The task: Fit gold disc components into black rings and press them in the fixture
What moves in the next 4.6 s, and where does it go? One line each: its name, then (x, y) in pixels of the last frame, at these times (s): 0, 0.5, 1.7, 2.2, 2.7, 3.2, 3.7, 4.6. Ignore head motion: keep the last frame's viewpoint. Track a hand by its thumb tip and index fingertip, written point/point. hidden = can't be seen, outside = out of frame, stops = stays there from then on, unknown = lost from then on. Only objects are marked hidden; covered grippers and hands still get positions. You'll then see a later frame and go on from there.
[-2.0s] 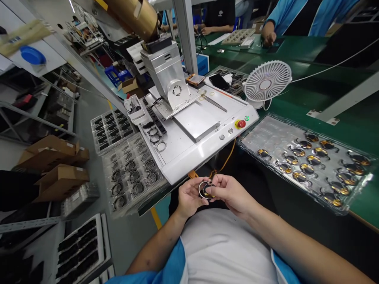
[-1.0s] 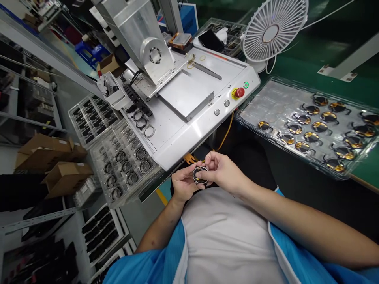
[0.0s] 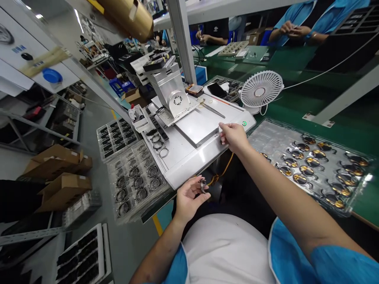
black ring 2: (158, 61) (158, 61) (158, 61) (158, 61) (158, 61) (177, 69) (206, 75) (241, 139)
black ring 3: hidden hidden hidden hidden (144, 175) (122, 170) (178, 64) (160, 60)
left hand: (208, 195)/(201, 178) (211, 195)/(197, 172) (208, 195)/(207, 184) (158, 177)/(159, 171) (147, 174)/(148, 182) (116, 167)/(123, 173) (184, 49)/(173, 65) (192, 167)/(194, 155)
right hand: (215, 122)/(222, 129) (202, 183)/(213, 187) (307, 160)/(318, 167) unknown

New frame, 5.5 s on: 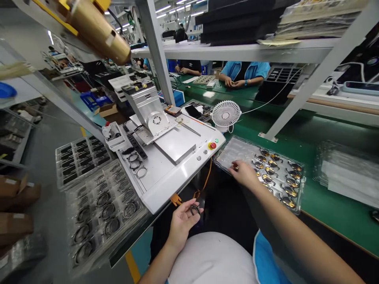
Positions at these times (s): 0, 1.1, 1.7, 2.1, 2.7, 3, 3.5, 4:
black ring 2: (194, 208) (190, 221) (186, 216) (186, 219) (202, 221) (199, 222) (201, 227) (187, 214)
gold disc component 2: (235, 166) (195, 197) (191, 194) (192, 198) (192, 185) (195, 190) (196, 194) (188, 211)
left hand: (198, 215)/(195, 201) (189, 233)/(192, 196) (184, 222)/(188, 196) (186, 226)/(187, 198) (209, 234)/(197, 195) (208, 240)/(194, 199) (209, 246)/(196, 202) (190, 229)/(182, 204)
right hand: (226, 170)/(227, 168) (200, 195)/(193, 196) (196, 191)/(199, 194) (191, 141)/(196, 140) (192, 191)/(189, 187) (193, 191)/(196, 193) (195, 196)/(199, 197) (186, 215)/(196, 210)

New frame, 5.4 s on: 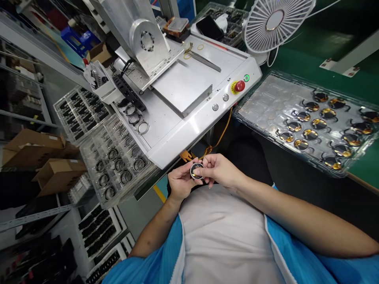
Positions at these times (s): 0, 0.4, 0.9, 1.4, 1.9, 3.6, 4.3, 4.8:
black ring 2: (197, 171) (193, 165) (192, 166) (193, 164) (192, 165) hidden hidden hidden
gold disc component 2: (197, 171) (194, 165) (192, 166) (193, 164) (192, 165) hidden hidden hidden
black ring 4: hidden hidden hidden hidden hidden (110, 159) (63, 16) outside
left hand: (203, 183)/(191, 163) (199, 174)/(188, 157) (200, 174)/(187, 155) (200, 171)/(186, 151) (198, 172)/(188, 154) (110, 161)/(116, 164) outside/(56, 27) outside
right hand: (189, 173)/(204, 171) (186, 168)/(201, 166) (201, 81)/(215, 90) (189, 166)/(202, 167) (189, 166)/(200, 167) unknown

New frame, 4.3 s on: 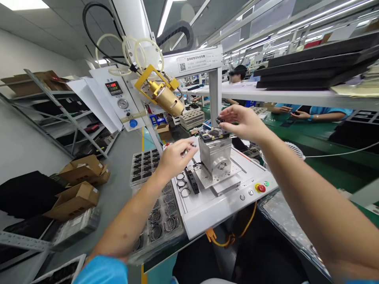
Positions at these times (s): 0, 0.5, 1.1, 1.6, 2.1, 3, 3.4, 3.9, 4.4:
black ring 3: (220, 120) (281, 191) (267, 205) (267, 203) (244, 245) (245, 253) (242, 252) (245, 256) (230, 245)
gold disc component 3: (351, 223) (351, 223) (351, 223) (351, 223) (351, 223) (346, 217) (337, 217) (247, 227) (238, 225)
black ring 4: (191, 147) (213, 133) (204, 125) stops
left hand: (195, 150)/(193, 155) (223, 138)/(219, 136) (220, 153)/(219, 135) (240, 244)/(239, 231) (243, 256)/(242, 236) (249, 265)/(244, 246) (246, 264)/(241, 246) (250, 278)/(246, 232) (231, 253)/(232, 228)
right hand: (217, 128)/(218, 119) (280, 192)/(279, 186) (261, 206)/(261, 186) (262, 203)/(264, 183) (242, 269)/(243, 231) (338, 219)/(344, 217) (340, 216)/(340, 207) (248, 228)/(242, 220) (240, 225)/(239, 232)

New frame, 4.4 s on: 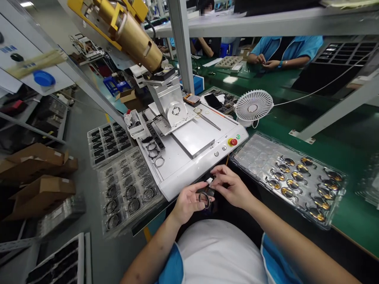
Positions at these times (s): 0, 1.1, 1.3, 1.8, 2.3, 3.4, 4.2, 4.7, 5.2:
black ring 3: (204, 200) (212, 206) (212, 210) (204, 197) (202, 200) (204, 201) (198, 194) stops
gold disc component 3: (211, 181) (214, 174) (213, 178) (214, 187) (210, 198) (213, 196) (202, 195) (198, 189) (198, 190)
left hand: (204, 206)/(206, 184) (219, 221)/(211, 188) (217, 225)/(213, 194) (209, 210)/(203, 186) (205, 214)/(198, 191) (208, 214)/(199, 193) (204, 203)/(194, 183) stops
right hand: (213, 181)/(212, 186) (209, 177)/(208, 177) (208, 182)/(212, 181) (209, 188)/(215, 189) (201, 203)/(212, 197) (201, 201)/(212, 201) (210, 135)/(218, 142) (198, 191)/(208, 195) (198, 191)/(206, 194)

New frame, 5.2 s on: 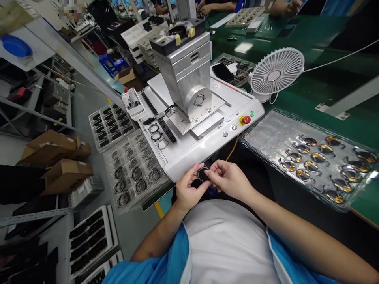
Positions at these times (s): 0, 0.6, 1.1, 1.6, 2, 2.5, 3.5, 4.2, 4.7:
black ring 3: (203, 174) (224, 171) hidden hidden hidden hidden hidden hidden hidden
gold disc component 3: (203, 174) (224, 171) hidden hidden hidden hidden hidden hidden hidden
black ring 4: (178, 32) (178, 32) (178, 32) (178, 32) (172, 38) (212, 22) (244, 133) (219, 177) (220, 181)
black ring 5: hidden hidden (150, 178) (152, 178) (137, 183) (146, 20) outside stops
left hand: (209, 182)/(198, 162) (216, 186)/(207, 164) (188, 178)/(187, 173) (154, 184)/(158, 185) (138, 183)/(141, 191) (170, 42)/(163, 58) (199, 148)/(198, 119) (220, 184)/(219, 169) (224, 188)/(219, 174)
right hand: (203, 173)/(212, 177) (229, 166)/(233, 168) unknown

